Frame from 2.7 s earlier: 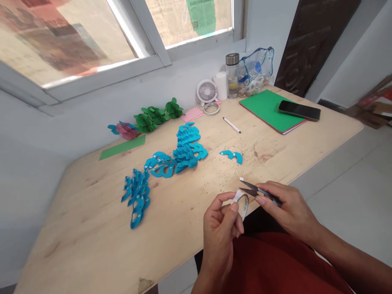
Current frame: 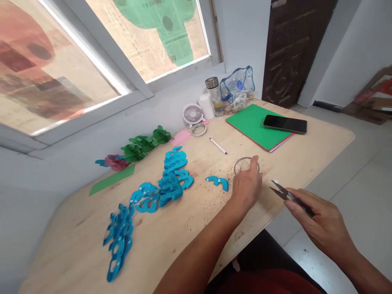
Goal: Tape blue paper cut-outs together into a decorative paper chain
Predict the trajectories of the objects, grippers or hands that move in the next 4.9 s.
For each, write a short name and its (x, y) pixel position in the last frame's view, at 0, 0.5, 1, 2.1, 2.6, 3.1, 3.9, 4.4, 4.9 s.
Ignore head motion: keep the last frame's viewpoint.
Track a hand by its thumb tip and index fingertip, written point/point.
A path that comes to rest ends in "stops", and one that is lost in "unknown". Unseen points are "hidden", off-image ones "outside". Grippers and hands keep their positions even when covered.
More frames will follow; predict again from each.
grey thread snips: (292, 198) (283, 195) (249, 218) (241, 234) (262, 189) (268, 168) (268, 177) stops
thin roll of tape: (246, 167) (255, 166) stops
left hand: (259, 175)/(257, 159) (249, 172)/(254, 169) (226, 212)/(230, 206) (220, 238)/(225, 227) (210, 227)/(198, 212) (205, 227)/(199, 210) (198, 235)/(195, 215) (208, 229)/(201, 212) (206, 222)/(205, 210)
right hand: (286, 202)/(280, 196) (279, 199)/(274, 192) (248, 225)/(244, 214) (236, 241)/(235, 224) (260, 195)/(260, 185) (264, 172)/(268, 166) (214, 231)/(206, 230) (219, 226)/(221, 234) (226, 184)/(222, 172)

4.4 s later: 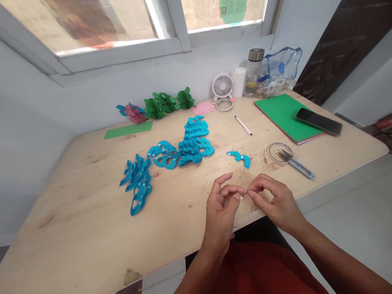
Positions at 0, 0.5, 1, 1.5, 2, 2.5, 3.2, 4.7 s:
small blue paper cut-out: (239, 158) (239, 158) (236, 161) (228, 172) (223, 176) (220, 179) (232, 180) (231, 185)
left hand: (241, 192)/(232, 176) (237, 186)/(231, 178) (228, 189)/(222, 176) (225, 206)/(214, 186) (221, 212)/(208, 190) (211, 203)/(198, 184) (213, 207)/(203, 187) (200, 192)/(216, 194)
right hand: (251, 192)/(252, 199) (252, 161)/(249, 150) (246, 165)/(246, 150) (237, 180)/(242, 162) (233, 186)/(238, 170) (239, 192)/(235, 191) (239, 192)/(233, 194) (229, 202)/(222, 206)

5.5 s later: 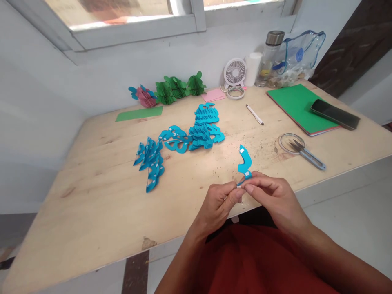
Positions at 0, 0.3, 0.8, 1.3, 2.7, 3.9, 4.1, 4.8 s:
small blue paper cut-out: (245, 167) (242, 168) (240, 169) (244, 172) (238, 173) (237, 168) (237, 167) (239, 172)
left hand: (242, 189)/(240, 208) (242, 192)/(239, 208) (241, 193)/(237, 210) (241, 194)/(231, 212) (237, 196)/(237, 213) (234, 179)/(227, 171) (236, 180)/(226, 170) (226, 182)/(214, 163)
right hand: (245, 187)/(238, 190) (244, 189)/(237, 193) (245, 190)/(236, 196) (246, 194)/(235, 196) (244, 182)/(240, 174) (241, 180)/(242, 168) (241, 180)/(242, 169) (242, 184)/(246, 167)

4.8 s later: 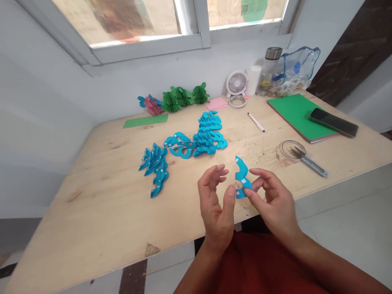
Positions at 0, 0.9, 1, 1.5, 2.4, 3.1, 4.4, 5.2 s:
small blue paper cut-out: (243, 177) (238, 188) (238, 188) (240, 189) (245, 193) (243, 202) (243, 189) (247, 200)
left hand: (231, 186)/(219, 168) (236, 176)/(219, 160) (235, 178)/(219, 160) (238, 184)/(223, 164) (242, 184)/(225, 166) (239, 187)/(224, 166) (239, 192)/(229, 165) (243, 192)/(229, 168)
right hand: (246, 189)/(249, 172) (245, 195)/(249, 176) (248, 194)/(250, 176) (247, 196)/(247, 176) (253, 190)/(246, 186) (250, 190)/(244, 193) (253, 189)/(254, 194) (247, 189)/(248, 194)

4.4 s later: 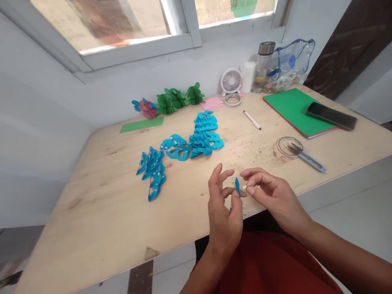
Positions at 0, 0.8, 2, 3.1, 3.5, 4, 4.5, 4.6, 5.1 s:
small blue paper cut-out: (237, 190) (242, 201) (237, 197) (235, 198) (233, 196) (239, 203) (242, 202) (242, 202) (246, 201)
left hand: (234, 193)/(222, 167) (238, 193)/(223, 169) (234, 185)/(217, 169) (229, 184)/(211, 168) (227, 183)/(209, 167) (235, 184)/(214, 164) (233, 188)/(220, 170) (236, 192)/(221, 173) (244, 198)/(223, 171)
right hand: (247, 190)/(249, 194) (242, 190)/(243, 194) (237, 185)/(237, 188) (239, 188)/(230, 185) (240, 187)/(232, 186) (237, 181)/(241, 198) (241, 178)/(241, 186) (241, 179)/(242, 186) (246, 169)/(241, 172)

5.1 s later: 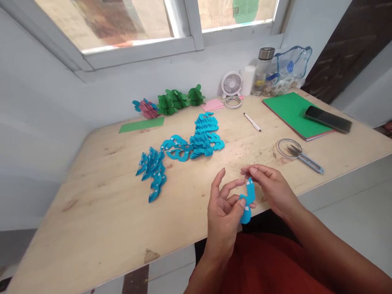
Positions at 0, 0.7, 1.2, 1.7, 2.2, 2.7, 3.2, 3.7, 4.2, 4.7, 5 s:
small blue paper cut-out: (248, 201) (260, 205) (250, 201) (228, 193) (234, 191) (245, 188) (243, 186) (234, 183) (237, 181) (242, 182) (247, 178)
left hand: (247, 197)/(226, 171) (260, 202)/(247, 174) (249, 196)/(231, 169) (228, 190)/(212, 168) (236, 189)/(217, 165) (248, 186)/(227, 161) (247, 188)/(229, 163) (235, 190)/(230, 172) (238, 187)/(233, 173) (248, 189)/(245, 175) (248, 186)/(248, 177)
right hand: (248, 169)/(242, 172) (248, 174)/(250, 178) (258, 168)/(260, 172) (240, 181)/(242, 187) (240, 183)/(245, 192) (253, 182)/(254, 186) (251, 179)/(251, 183) (241, 177)/(242, 181) (242, 178)/(245, 183) (249, 180)/(249, 185) (251, 180)/(251, 185)

